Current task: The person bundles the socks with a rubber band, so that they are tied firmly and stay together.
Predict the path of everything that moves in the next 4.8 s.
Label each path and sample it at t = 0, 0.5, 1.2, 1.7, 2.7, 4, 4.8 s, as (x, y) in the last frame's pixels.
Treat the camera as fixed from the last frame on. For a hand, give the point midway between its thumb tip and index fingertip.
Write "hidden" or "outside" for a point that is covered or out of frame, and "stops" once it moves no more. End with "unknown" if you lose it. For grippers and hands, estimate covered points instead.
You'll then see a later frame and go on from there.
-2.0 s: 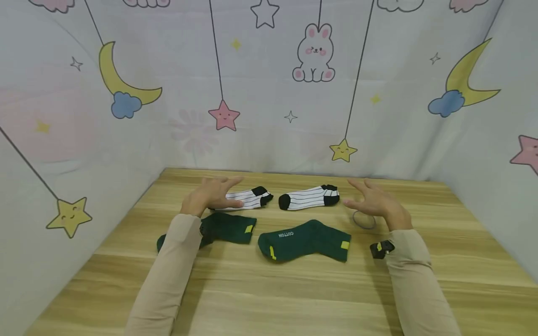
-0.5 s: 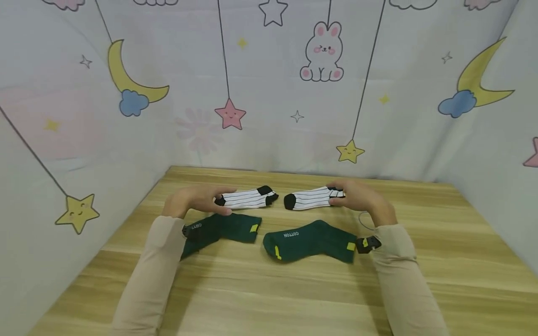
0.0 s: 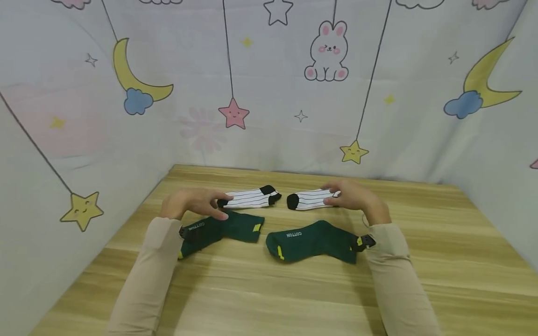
left hand: (227, 207) (214, 214) (207, 220) (200, 220) (189, 221) (191, 226) (187, 226)
right hand: (316, 195) (307, 198) (295, 204) (282, 209) (262, 216) (258, 232) (260, 232)

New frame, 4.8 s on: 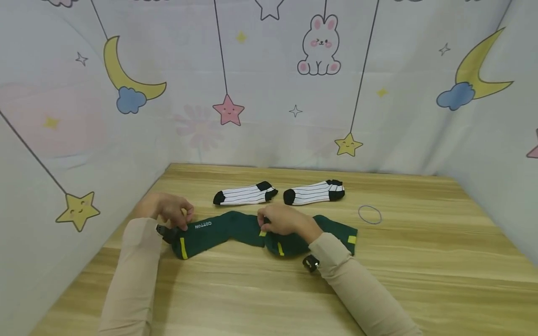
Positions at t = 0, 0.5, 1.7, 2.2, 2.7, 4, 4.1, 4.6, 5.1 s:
green sock with yellow marks: (220, 229) (223, 223) (246, 210) (264, 204) (279, 205) (307, 213) (307, 213) (312, 220) (314, 225)
left hand: (184, 224) (188, 216) (208, 205) (226, 201) (240, 200) (261, 211) (261, 212) (266, 216) (269, 219)
right hand: (258, 228) (258, 218) (282, 205) (301, 200) (317, 200) (348, 201) (349, 202) (355, 209) (357, 214)

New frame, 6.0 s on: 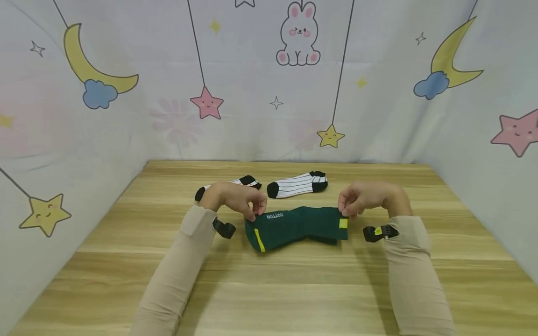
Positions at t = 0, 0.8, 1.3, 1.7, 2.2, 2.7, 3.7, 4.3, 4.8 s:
right hand: (338, 213) (333, 220) (330, 220) (328, 219) (325, 217) (324, 216) (321, 210) (320, 207) (320, 205)

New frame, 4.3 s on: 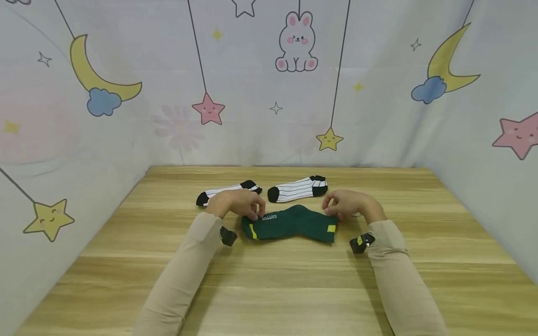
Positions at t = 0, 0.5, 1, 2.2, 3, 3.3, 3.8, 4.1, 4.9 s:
left hand: (255, 217) (256, 217) (262, 214) (270, 212) (270, 210) (268, 212) (267, 202) (267, 195) (264, 188)
right hand: (319, 210) (319, 209) (319, 204) (316, 204) (314, 204) (314, 197) (312, 187) (310, 185) (317, 185)

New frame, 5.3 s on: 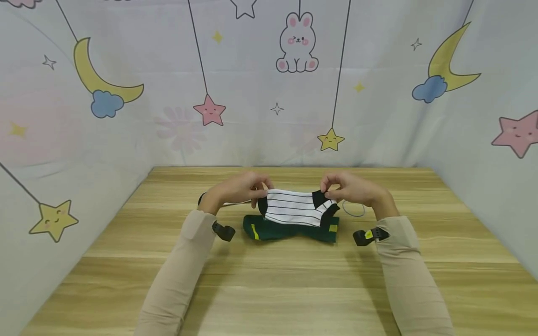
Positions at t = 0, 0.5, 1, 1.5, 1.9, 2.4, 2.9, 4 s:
white striped sock with black toe and heel: (297, 208) (295, 219) (295, 228) (295, 230) (296, 225) (297, 225) (296, 225) (289, 225)
left hand: (266, 193) (265, 206) (265, 216) (264, 221) (263, 221) (263, 221) (262, 218) (261, 217)
right hand: (319, 194) (317, 205) (315, 212) (316, 220) (315, 214) (315, 215) (314, 215) (313, 208)

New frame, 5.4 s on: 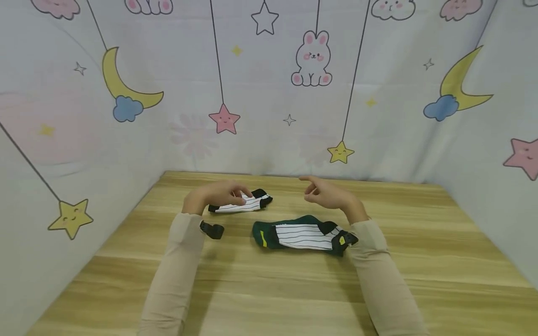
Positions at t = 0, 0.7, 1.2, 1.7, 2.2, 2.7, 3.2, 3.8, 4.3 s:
white striped sock with black toe and heel: (240, 203) (240, 203) (240, 203) (240, 203) (240, 203) (240, 202) (242, 205) (246, 208) (249, 212)
left hand: (246, 200) (236, 198) (228, 197) (222, 197) (217, 199) (218, 204) (219, 209) (223, 208) (223, 216)
right hand: (296, 187) (282, 186) (274, 187) (267, 190) (261, 196) (251, 207) (254, 207) (262, 203) (263, 206)

